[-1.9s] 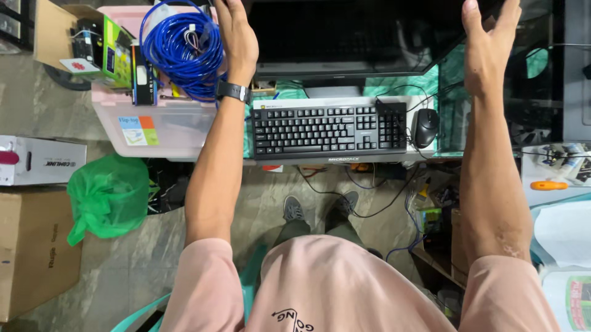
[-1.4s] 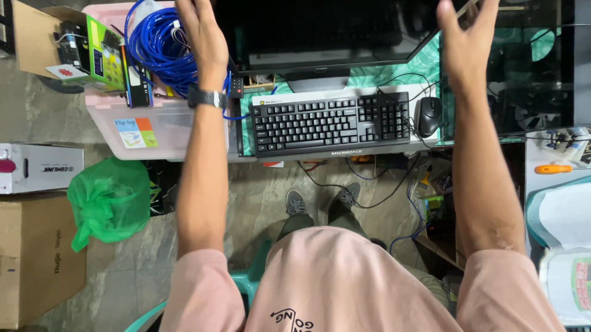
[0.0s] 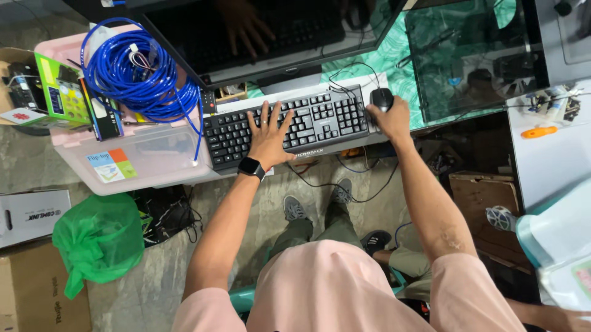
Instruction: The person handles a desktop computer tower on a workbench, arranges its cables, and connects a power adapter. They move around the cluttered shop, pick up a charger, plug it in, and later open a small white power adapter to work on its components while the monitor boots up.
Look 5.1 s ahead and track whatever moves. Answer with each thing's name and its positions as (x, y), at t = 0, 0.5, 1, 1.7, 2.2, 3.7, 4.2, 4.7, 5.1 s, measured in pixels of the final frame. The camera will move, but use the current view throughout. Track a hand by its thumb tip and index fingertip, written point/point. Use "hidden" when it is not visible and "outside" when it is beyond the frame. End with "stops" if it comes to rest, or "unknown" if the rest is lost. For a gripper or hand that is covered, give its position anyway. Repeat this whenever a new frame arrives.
black wired mouse: (380, 103) (399, 83) (423, 113) (378, 93) (363, 110) stops
left hand: (297, 159)/(295, 105) (372, 132)/(373, 124) (386, 87)/(395, 72) (290, 142)/(292, 133) (163, 279)/(158, 272) outside outside outside outside
right hand: (364, 99)/(390, 92) (394, 72)/(398, 67) (420, 103)/(423, 91) (358, 103)/(368, 79) (195, 238)/(185, 232) outside outside outside outside

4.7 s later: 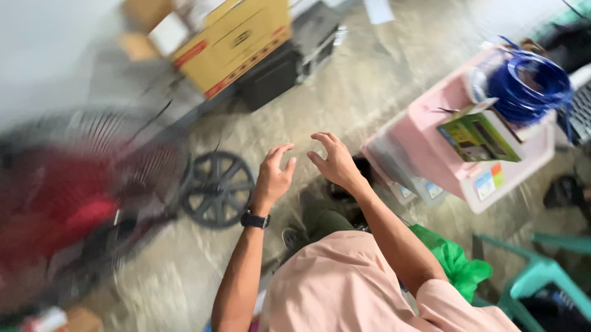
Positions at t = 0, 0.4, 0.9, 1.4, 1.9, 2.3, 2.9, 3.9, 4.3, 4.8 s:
left hand: (295, 158)/(292, 144) (346, 51)/(348, 42) outside outside outside outside outside outside outside outside
right hand: (311, 154)/(314, 136) (358, 49)/(365, 37) outside outside outside outside outside outside outside outside

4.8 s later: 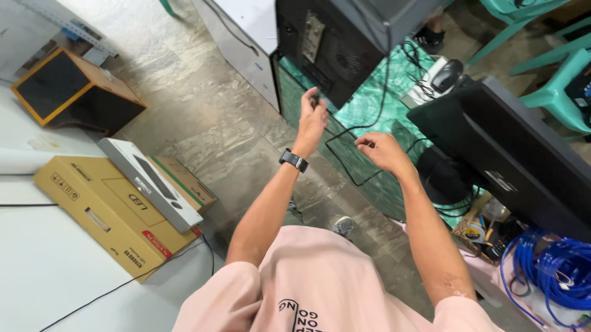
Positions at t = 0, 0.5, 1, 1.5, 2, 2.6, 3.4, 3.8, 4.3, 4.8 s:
black video cable: (355, 183) (343, 174) (338, 166) (337, 165) (337, 166) (328, 152) stops
thin black power cord: (380, 111) (380, 120) (312, 95) (312, 95) (312, 95) (277, 87) (307, 128) (283, 146) (233, 95) (308, 122)
left hand: (325, 96)/(321, 83) (306, 89)/(306, 80) (311, 79)/(306, 69) (310, 75)/(307, 66) (309, 75)/(307, 68) (267, 48)/(291, 49) (308, 149)/(315, 137) (223, 97)/(229, 98) (86, 20)/(102, 17) (247, 55)/(261, 49)
right hand: (355, 145)/(354, 139) (362, 95)/(366, 84) (368, 62)/(388, 27) (366, 46)/(375, 27) (363, 46)/(369, 28) (366, 56)/(370, 30) (310, 129)/(306, 130) (317, 167)/(323, 169) (338, 126)/(342, 129) (393, 104)/(389, 96)

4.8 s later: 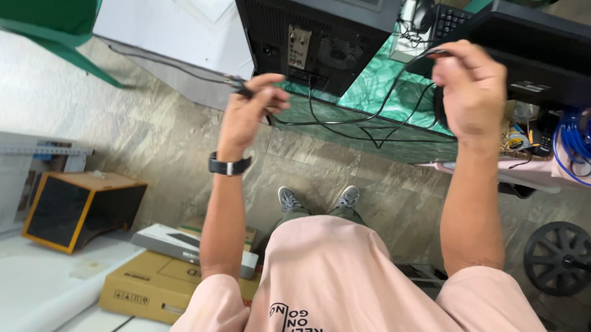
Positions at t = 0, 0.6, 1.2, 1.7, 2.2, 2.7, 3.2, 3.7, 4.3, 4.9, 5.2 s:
thin black power cord: (356, 120) (308, 115) (288, 136) (267, 138) (237, 112) stops
thick black power cord: hidden outside outside outside outside (337, 18) outside (329, 2) (345, 16) (350, 17) (351, 23)
left hand: (268, 88)/(276, 77) (269, 57)/(280, 52) (255, 58)/(264, 52) outside outside outside outside outside outside outside outside
right hand: (442, 64)/(433, 58) (401, 9)/(405, 0) outside outside outside (397, 49)/(412, 42) (298, 74)/(290, 66) (268, 79)/(268, 64) (268, 69)/(260, 66) (268, 69)/(260, 68) (271, 68)/(264, 69)

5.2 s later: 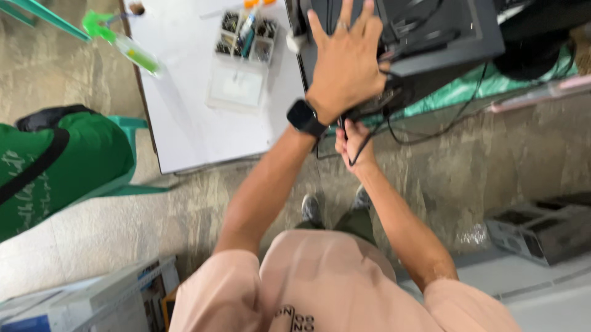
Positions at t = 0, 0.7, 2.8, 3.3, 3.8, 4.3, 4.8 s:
thick black power cord: (411, 37) (413, 30) (256, 91) (241, 35) (234, 7) (252, 23) (258, 34)
right hand: (347, 117)/(342, 122) (345, 112)/(342, 118) (238, 8)/(236, 21) outside outside outside outside

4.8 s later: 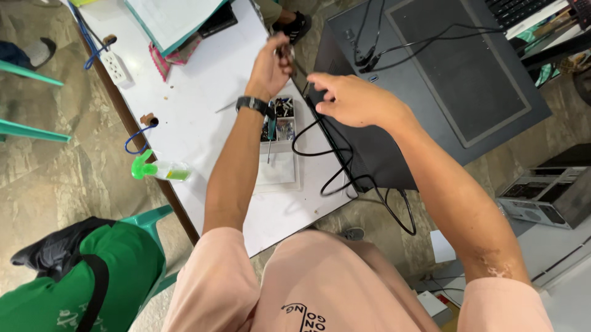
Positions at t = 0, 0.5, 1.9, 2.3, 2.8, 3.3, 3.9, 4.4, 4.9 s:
thick black power cord: (305, 131) (302, 160) (563, 226) hidden hidden hidden hidden hidden hidden
left hand: (281, 33)/(286, 42) (285, 116)/(269, 111) outside outside outside outside outside outside outside
right hand: (319, 108)/(309, 74) (326, 115)/(314, 90) outside outside outside outside outside outside outside

